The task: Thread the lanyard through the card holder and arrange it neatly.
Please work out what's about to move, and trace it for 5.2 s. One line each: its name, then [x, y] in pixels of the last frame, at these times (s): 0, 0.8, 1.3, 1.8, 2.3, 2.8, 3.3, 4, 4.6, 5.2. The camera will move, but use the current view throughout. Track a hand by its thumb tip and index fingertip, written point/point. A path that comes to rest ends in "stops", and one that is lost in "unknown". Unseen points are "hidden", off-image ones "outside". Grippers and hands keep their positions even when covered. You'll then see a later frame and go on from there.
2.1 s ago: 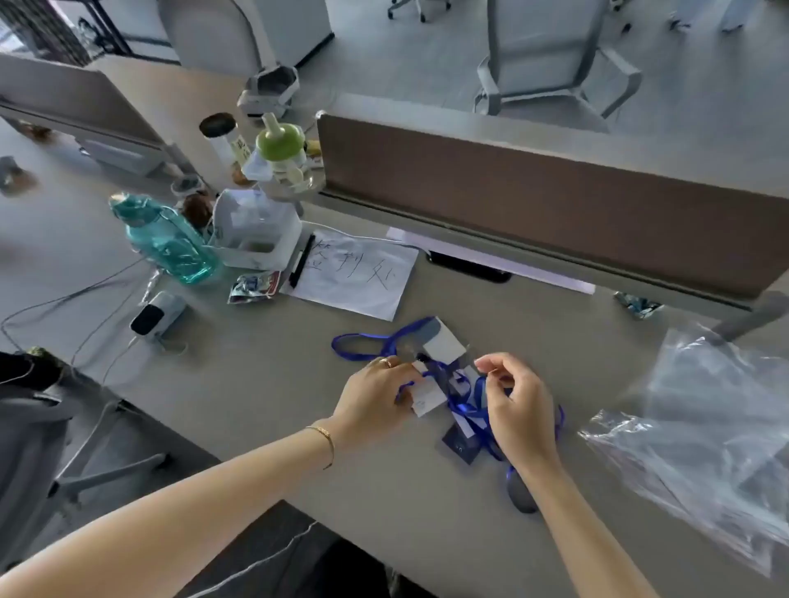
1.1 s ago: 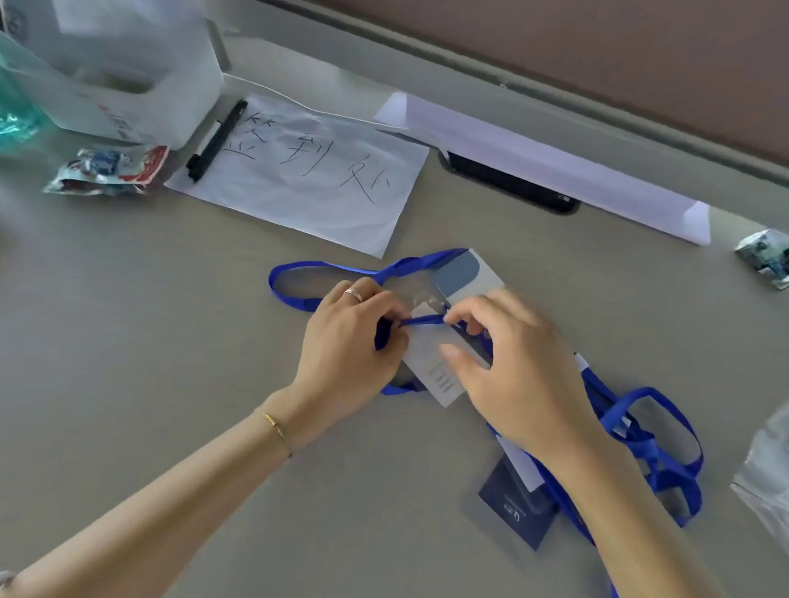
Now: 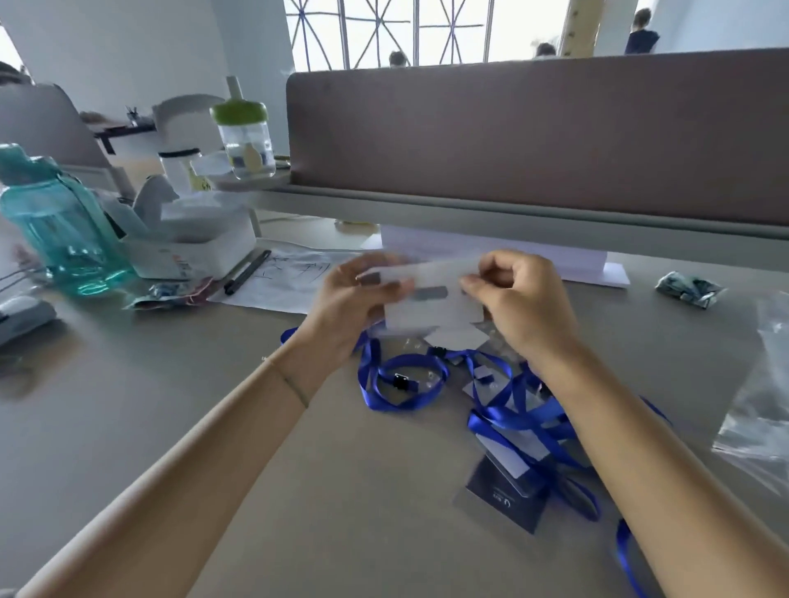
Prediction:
white card in clear holder: [429, 296] [374, 282] [415, 284] [448, 294] [457, 288] [429, 264] [408, 244] [427, 315] [427, 314] [402, 237]
blue lanyard: [401, 380] [384, 380] [394, 368] [430, 374] [441, 374] [444, 355] [407, 333] [420, 367] [450, 324] [411, 282]
left hand: [416, 290]/[409, 273] [367, 255]/[375, 257] [404, 295]/[408, 268] [430, 298]/[425, 304] [438, 290]/[444, 293] [422, 252]/[429, 266] [392, 225]/[403, 231] [429, 281]/[428, 278] [419, 282]/[401, 294] [386, 219]/[393, 231]
right hand: [464, 277]/[470, 288] [408, 381]/[415, 385] [485, 288]/[456, 282] [493, 260]/[495, 281] [494, 305]/[502, 294] [476, 250]/[447, 304] [410, 300]/[400, 326] [448, 331]/[462, 356] [459, 277]/[473, 312] [414, 314]/[430, 348]

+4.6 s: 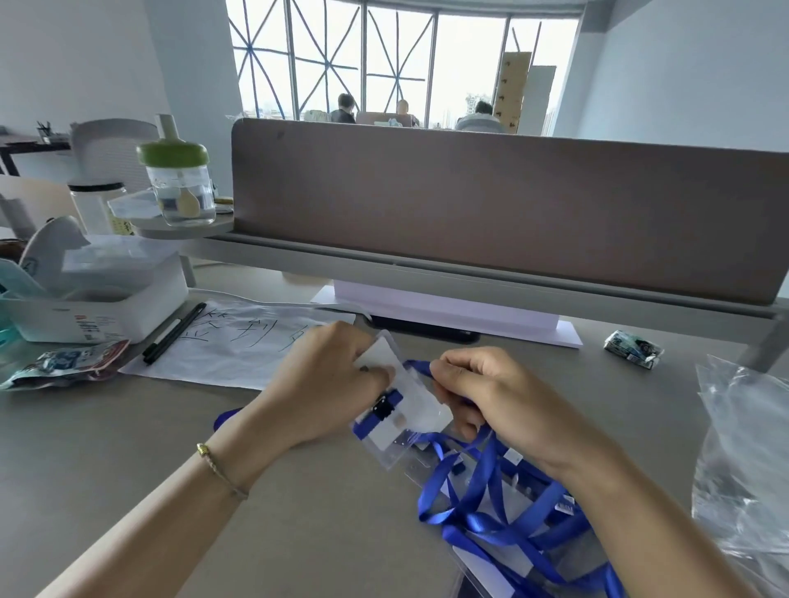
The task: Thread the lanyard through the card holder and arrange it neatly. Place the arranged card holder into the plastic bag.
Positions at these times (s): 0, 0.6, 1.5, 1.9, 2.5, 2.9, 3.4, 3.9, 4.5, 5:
white card in clear holder: [394, 402] [365, 314] [398, 466] [392, 383] [428, 342] [430, 344] [601, 423] outside outside outside
blue lanyard: [425, 425] [380, 376] [398, 446] [399, 380] [425, 340] [422, 343] [602, 411] outside outside outside
left hand: [385, 365]/[365, 380] [348, 295]/[356, 309] [408, 413]/[376, 432] [390, 349]/[356, 375] [411, 346]/[426, 350] [401, 352]/[411, 353] [472, 410]/[493, 422] [761, 562]/[756, 511] outside outside
right hand: [432, 363]/[450, 407] [382, 409]/[403, 454] [443, 385]/[476, 422] [421, 367]/[423, 399] [421, 356]/[406, 406] [434, 362]/[434, 389] [621, 420]/[615, 444] outside outside outside

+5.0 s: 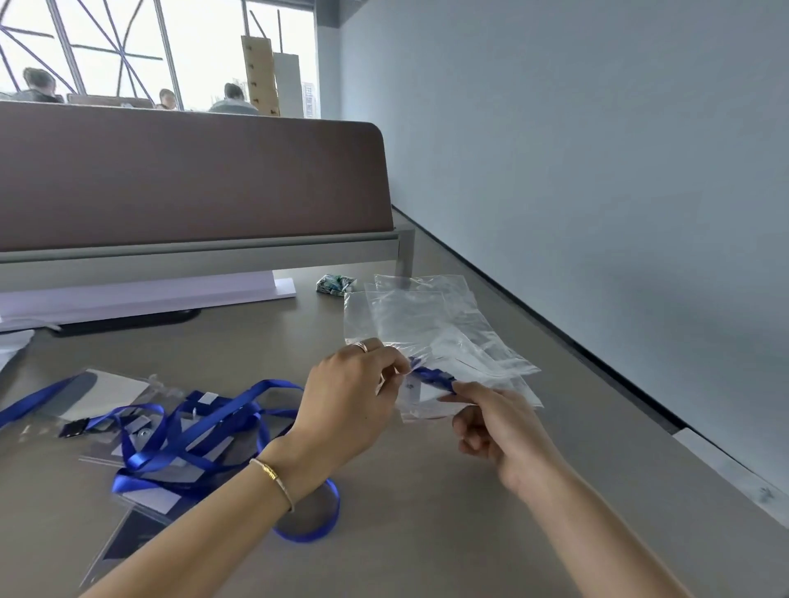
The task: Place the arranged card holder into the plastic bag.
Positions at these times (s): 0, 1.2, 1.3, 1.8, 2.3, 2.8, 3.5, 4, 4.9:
white card in clear holder: [430, 387] [415, 362] [414, 354] [423, 351] [445, 427] [445, 478] [435, 520] stops
blue lanyard: [432, 376] [416, 361] [414, 353] [427, 350] [463, 438] [456, 480] [451, 521] stops
clear zip bag: [450, 351] [427, 344] [424, 334] [434, 307] [460, 321] [446, 409] [433, 427] [432, 436] [439, 461]
left hand: [398, 370]/[407, 368] [357, 352]/[356, 348] [356, 336]/[358, 333] [360, 231]/[371, 227] [368, 116]/[363, 120] [371, 274]/[368, 265] [435, 477]/[429, 471] [435, 469]/[435, 445] [394, 376]/[404, 353]
right hand: [455, 385]/[438, 400] [495, 374]/[485, 362] [494, 365]/[484, 355] [537, 257]/[525, 243] [653, 168]/[625, 158] [511, 303]/[508, 273] [450, 465]/[453, 475] [450, 475]/[435, 425] [422, 386]/[422, 356]

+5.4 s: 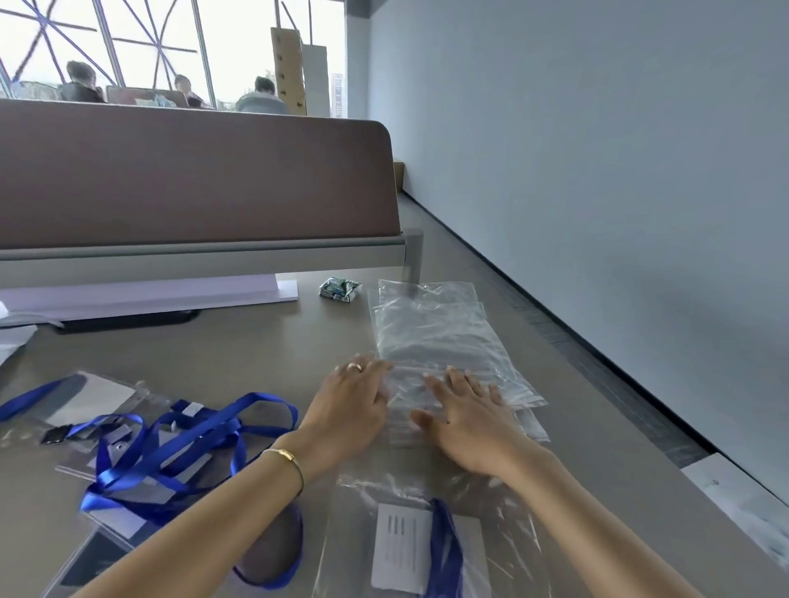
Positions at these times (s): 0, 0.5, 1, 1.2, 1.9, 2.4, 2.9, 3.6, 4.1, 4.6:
white card in clear holder: [429, 552] [429, 552] [420, 537] [421, 539] [421, 543] [421, 545] [420, 547] [416, 548] stops
blue lanyard: [445, 551] [445, 551] [451, 529] [451, 530] [447, 532] [448, 534] [447, 535] [444, 534] [437, 529] [437, 534]
clear zip bag: [432, 493] [427, 461] [421, 452] [420, 455] [416, 457] [412, 460] [408, 461] [400, 459] [394, 453] [394, 451]
left hand: [384, 383]/[393, 357] [356, 356]/[364, 355] [360, 355]/[361, 343] [359, 355]/[358, 345] [353, 346]/[360, 349] [345, 353]/[354, 356] [346, 352]/[354, 355] [343, 347]/[348, 349] [336, 347]/[342, 349] [334, 344]/[335, 343]
right hand: [413, 407]/[424, 368] [389, 357]/[385, 334] [374, 355]/[366, 359] [372, 357]/[365, 358] [367, 349]/[363, 351] [364, 350]/[359, 354] [363, 350]/[361, 354] [373, 347]/[370, 347] [393, 348]/[389, 350] [408, 346]/[411, 345]

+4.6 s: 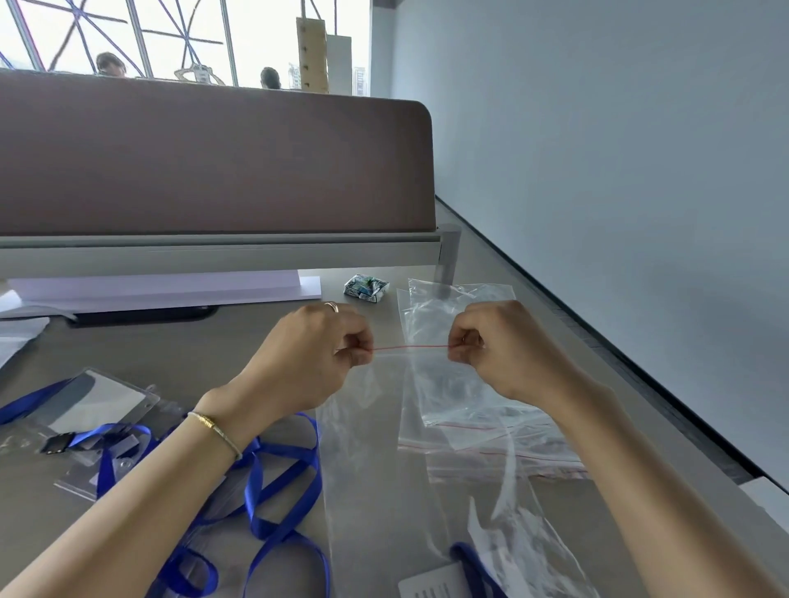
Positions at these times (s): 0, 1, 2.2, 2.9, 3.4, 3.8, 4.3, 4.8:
white card in clear holder: [444, 583] [447, 591] [461, 548] [450, 553] [458, 504] [462, 502] [467, 504] [417, 428]
blue lanyard: [476, 573] [479, 585] [469, 545] [456, 547] [466, 502] [467, 502] [474, 506] [421, 427]
clear zip bag: [434, 483] [455, 494] [460, 530] [451, 518] [469, 509] [466, 500] [473, 505] [425, 426]
left hand: [366, 354]/[368, 353] [366, 336]/[390, 310] [402, 539]/[417, 550] outside/[459, 524] [383, 476]/[426, 446] [407, 459]/[423, 408] [380, 454]/[410, 454] [331, 387]/[353, 374]
right hand: [450, 359]/[455, 358] [506, 338]/[497, 326] [557, 525]/[497, 524] outside/[463, 514] [510, 483]/[500, 490] [512, 480]/[505, 451] [515, 498]/[524, 432] [500, 430]/[493, 388]

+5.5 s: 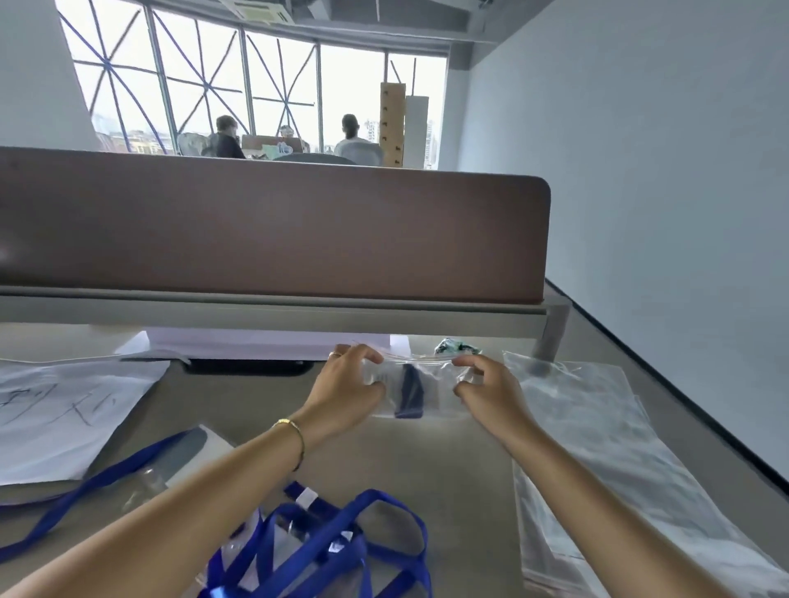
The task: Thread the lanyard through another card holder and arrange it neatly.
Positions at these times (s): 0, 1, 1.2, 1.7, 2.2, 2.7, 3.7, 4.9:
white and blue card in clear holder: [191, 459] [220, 470] [191, 487] [144, 557] [150, 557] [147, 534] [203, 445] [210, 444]
blue lanyard: [320, 543] [320, 543] [320, 543] [246, 554] [242, 556] [297, 516] [256, 513] [257, 528]
left hand: [377, 383]/[383, 358] [196, 477]/[235, 443] [190, 502]/[214, 454] [174, 514]/[192, 464] [181, 535]/[195, 452] [146, 571]/[146, 491] [184, 440]/[208, 441] [187, 433]/[193, 436]
right hand: [459, 388]/[450, 360] [312, 436]/[299, 434] [280, 442]/[263, 437] [210, 452]/[194, 452] [192, 510]/[196, 491] [286, 428]/[261, 440] [239, 397]/[247, 404] [234, 431]/[213, 449]

